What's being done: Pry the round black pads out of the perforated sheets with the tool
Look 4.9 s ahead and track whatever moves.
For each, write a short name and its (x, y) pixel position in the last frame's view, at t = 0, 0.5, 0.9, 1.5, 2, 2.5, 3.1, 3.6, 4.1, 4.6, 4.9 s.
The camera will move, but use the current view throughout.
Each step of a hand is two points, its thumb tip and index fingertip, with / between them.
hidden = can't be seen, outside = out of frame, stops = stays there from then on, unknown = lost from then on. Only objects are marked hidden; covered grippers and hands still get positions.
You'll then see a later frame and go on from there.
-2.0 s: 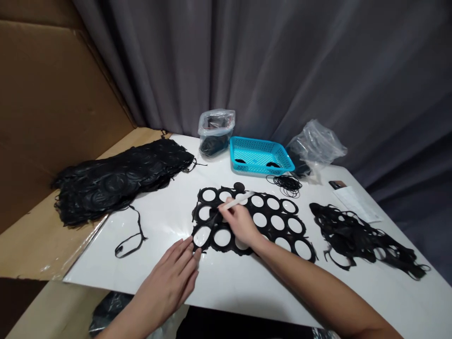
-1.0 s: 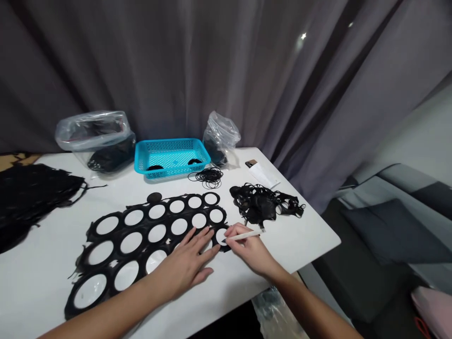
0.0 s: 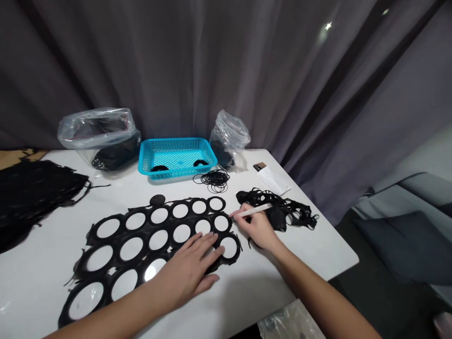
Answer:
white pen-shaped pry tool: (252, 211) (239, 224) (251, 184) (230, 202) (226, 214) (213, 204) (208, 220) (229, 201) (218, 235) (218, 245) (232, 203)
left hand: (214, 275)/(225, 251) (216, 265)/(222, 242) (214, 267)/(223, 244) (211, 248)/(219, 227) (210, 250)/(220, 228) (196, 248)/(200, 228) (196, 250)/(201, 228) (192, 259)/(201, 238) (191, 266)/(202, 243) stops
right hand: (237, 214)/(236, 218) (225, 229)/(223, 233) (243, 191)/(241, 194) (218, 207)/(217, 210) (224, 201)/(222, 204) (201, 212)/(201, 215) (199, 222)/(195, 222) (218, 202)/(217, 207) (206, 238)/(205, 244) (204, 247)/(200, 251) (224, 207)/(221, 209)

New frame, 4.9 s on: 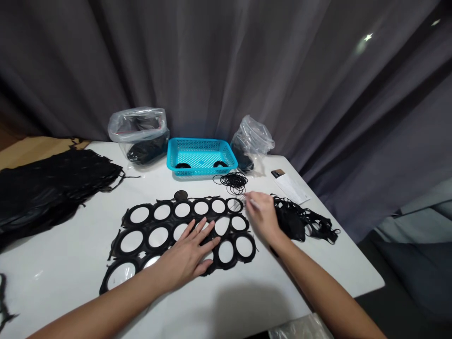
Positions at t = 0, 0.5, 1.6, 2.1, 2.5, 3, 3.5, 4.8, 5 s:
white pen-shaped pry tool: (254, 204) (251, 259) (233, 251) (226, 272) (233, 248) (229, 221) (222, 234) (221, 201) (215, 206)
small bunch of thin black rubber rings: hidden hidden hidden (204, 262) (222, 230) (202, 244) (204, 244) hidden hidden
left hand: (209, 259)/(221, 241) (208, 292)/(225, 271) (190, 300)/(209, 275) (186, 303)/(207, 279) (185, 301)/(206, 280) (202, 254)/(203, 215) (199, 231)/(204, 214) (196, 257)/(200, 233) (199, 249)/(201, 226)
right hand: (245, 208)/(242, 209) (233, 261)/(232, 266) (216, 259)/(218, 266) (210, 274)/(211, 282) (231, 241)/(224, 238) (204, 240)/(217, 238) (211, 248)/(218, 243) (208, 209)/(213, 212) (202, 215)/(204, 218)

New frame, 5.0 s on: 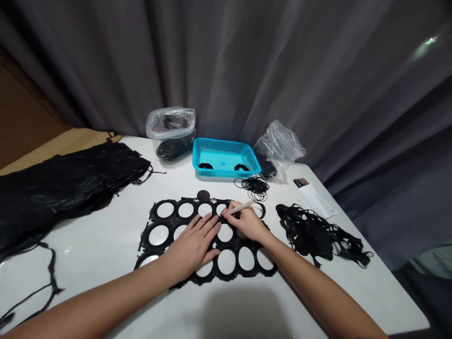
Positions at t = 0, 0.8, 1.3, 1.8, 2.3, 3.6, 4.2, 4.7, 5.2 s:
white pen-shaped pry tool: (239, 207) (237, 226) (240, 214) (241, 217) (256, 181) (237, 182) (250, 178) (201, 209) (197, 230)
small bunch of thin black rubber rings: hidden (224, 210) (224, 208) (223, 209) (240, 183) (226, 178) (237, 184) (182, 214) (183, 215)
left hand: (221, 248)/(223, 225) (220, 249)/(223, 226) (219, 250)/(224, 226) (220, 249)/(224, 226) (217, 249)/(222, 225) (202, 246)/(205, 224) (195, 249)/(200, 225) (184, 253)/(183, 226) (185, 252)/(183, 225)
right hand: (225, 214)/(228, 218) (225, 220)/(226, 224) (226, 216)/(228, 220) (225, 219)/(227, 222) (244, 183)/(247, 188) (228, 185)/(227, 190) (244, 177)/(242, 180) (185, 218)/(189, 221) (184, 226)/(184, 231)

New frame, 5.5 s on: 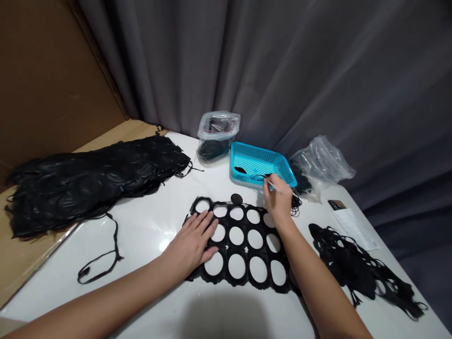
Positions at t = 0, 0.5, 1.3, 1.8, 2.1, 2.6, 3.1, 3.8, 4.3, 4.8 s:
white pen-shaped pry tool: (274, 186) (222, 202) (213, 231) (233, 183) (218, 225) (223, 198) (215, 229) (241, 182) (239, 232) (240, 237)
small bunch of thin black rubber rings: (258, 181) (203, 207) (200, 205) (213, 190) (196, 233) (203, 208) (196, 233) (232, 182) (216, 233) (217, 232)
left hand: (218, 246)/(218, 222) (207, 245)/(205, 224) (206, 244)/(207, 224) (200, 245)/(201, 229) (194, 267)/(196, 247) (193, 267)/(196, 246) (192, 266)/(196, 247) (191, 267)/(197, 247) (208, 267)/(215, 246) (207, 268)/(217, 247)
right hand: (262, 183)/(260, 187) (206, 209)/(209, 213) (201, 222)/(201, 225) (219, 188)/(222, 193) (201, 236)/(206, 240) (209, 209)/(213, 212) (200, 239)/(205, 241) (231, 185)/(232, 191) (221, 241)/(225, 245) (221, 240)/(225, 247)

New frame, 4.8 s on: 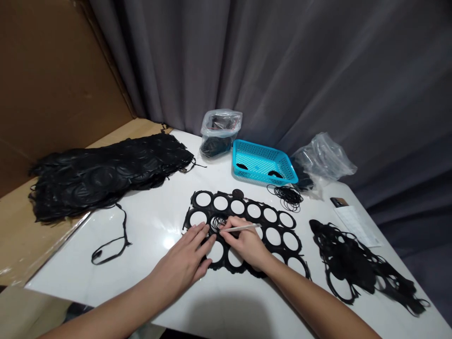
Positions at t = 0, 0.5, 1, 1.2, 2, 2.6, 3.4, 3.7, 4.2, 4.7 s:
white pen-shaped pry tool: (240, 228) (232, 246) (266, 216) (262, 226) (258, 236) (252, 244) (284, 211) (290, 215) (290, 225) (300, 237)
small bunch of thin black rubber rings: (218, 223) (216, 225) (241, 221) (239, 225) (239, 225) (237, 222) (256, 213) (260, 220) (261, 231) (269, 237)
left hand: (208, 256)/(218, 237) (209, 256)/(218, 238) (219, 253)/(231, 235) (226, 258)/(237, 236) (223, 260)/(239, 239) (222, 260)/(237, 240) (257, 225)/(248, 207) (254, 231)/(264, 193) (261, 234)/(271, 210) (270, 232)/(269, 205)
right hand: (222, 231)/(226, 237) (228, 226)/(224, 229) (247, 220)/(253, 225) (244, 230)/(249, 235) (241, 236)/(244, 241) (250, 226)/(245, 226) (260, 219)/(269, 221) (266, 222)/(271, 225) (267, 229)/(272, 233) (283, 247)/(283, 245)

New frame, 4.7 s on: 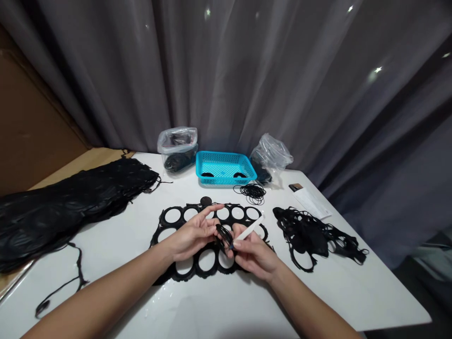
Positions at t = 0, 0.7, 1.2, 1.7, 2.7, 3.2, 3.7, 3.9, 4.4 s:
white pen-shaped pry tool: (249, 229) (244, 241) (231, 262) (230, 273) (264, 213) (247, 224) (244, 235) (244, 238) (250, 231)
small bunch of thin black rubber rings: (225, 236) hidden hidden hidden (244, 221) (236, 225) (229, 229) stops
left hand: (220, 230)/(225, 207) (196, 290)/(207, 272) (196, 299)/(208, 277) (193, 297)/(208, 277) (198, 284)/(207, 272) (219, 264)/(225, 240) stops
right hand: (234, 241)/(240, 240) (223, 251)/(232, 252) (213, 270)/(214, 275) (212, 274)/(216, 279) (245, 215)/(253, 219) (231, 231)/(235, 234) (229, 238)/(231, 243) (229, 238)/(231, 244) (231, 231)/(236, 236)

